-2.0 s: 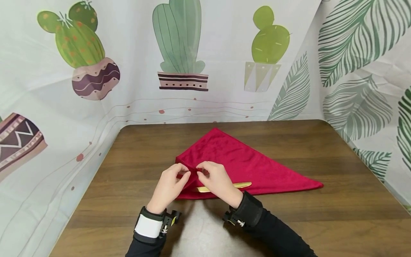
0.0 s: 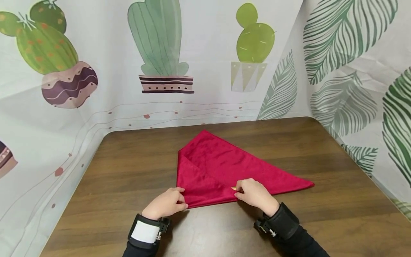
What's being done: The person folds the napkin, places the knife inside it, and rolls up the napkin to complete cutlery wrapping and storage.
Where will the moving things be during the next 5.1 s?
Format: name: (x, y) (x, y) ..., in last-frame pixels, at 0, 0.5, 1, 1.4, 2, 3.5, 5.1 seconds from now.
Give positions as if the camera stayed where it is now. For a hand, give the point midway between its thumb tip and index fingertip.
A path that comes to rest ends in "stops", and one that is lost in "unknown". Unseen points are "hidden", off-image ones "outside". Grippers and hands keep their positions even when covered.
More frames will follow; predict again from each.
left hand: (183, 206) (191, 201) (191, 200) (185, 187) (184, 172) (194, 206) (201, 213)
right hand: (234, 193) (200, 194) (195, 209) (200, 208) (201, 207) (236, 191) (240, 191)

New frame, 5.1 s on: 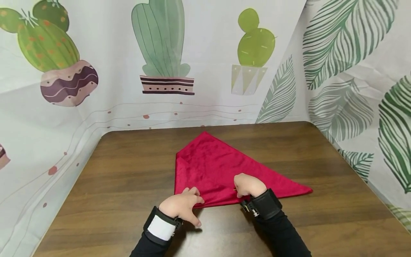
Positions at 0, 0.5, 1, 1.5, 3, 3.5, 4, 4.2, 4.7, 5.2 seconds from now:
red cloth napkin: (220, 173) (219, 174) (219, 175) (219, 175) (214, 173) (202, 171) (204, 170) (206, 171) (207, 173) (206, 174)
left hand: (199, 214) (200, 214) (200, 215) (200, 214) (195, 186) (203, 175) (202, 188) (202, 189) (187, 195) (173, 205)
right hand: (238, 193) (241, 182) (285, 183) (294, 186) (272, 157) (214, 174) (207, 185) (207, 187) (227, 195) (235, 197)

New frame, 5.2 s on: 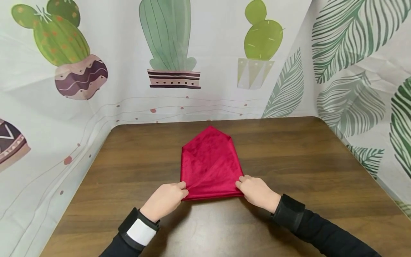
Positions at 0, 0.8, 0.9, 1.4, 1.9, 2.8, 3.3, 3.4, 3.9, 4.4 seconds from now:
left hand: (178, 195) (181, 198) (183, 198) (188, 196) (192, 196) (191, 185) (189, 183) (189, 183) (188, 183) (187, 189)
right hand: (239, 190) (238, 195) (237, 194) (231, 191) (230, 191) (231, 185) (229, 180) (229, 180) (232, 182) (233, 184)

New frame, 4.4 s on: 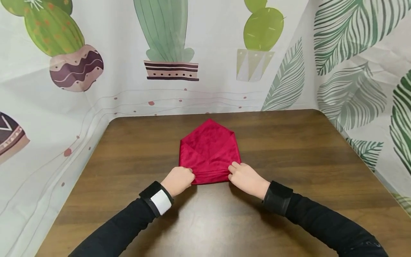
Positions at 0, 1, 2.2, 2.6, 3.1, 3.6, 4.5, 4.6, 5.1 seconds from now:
left hand: (185, 182) (186, 175) (187, 179) (186, 177) (186, 171) (189, 165) (191, 164) (196, 167) (197, 165)
right hand: (231, 177) (229, 171) (231, 175) (231, 172) (230, 167) (227, 162) (226, 165) (227, 164) (223, 163)

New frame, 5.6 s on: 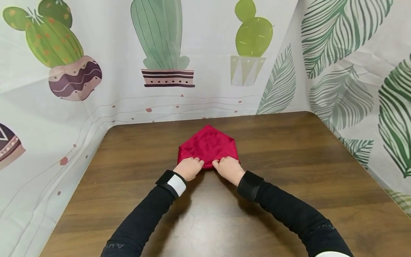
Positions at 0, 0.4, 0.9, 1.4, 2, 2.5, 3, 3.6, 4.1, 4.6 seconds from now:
left hand: (196, 168) (198, 166) (198, 164) (198, 162) (198, 163) (197, 164) (199, 165) (199, 163) stops
right hand: (218, 164) (217, 162) (211, 162) (211, 161) (213, 160) (212, 163) (213, 163) (213, 162) (210, 160) (209, 159)

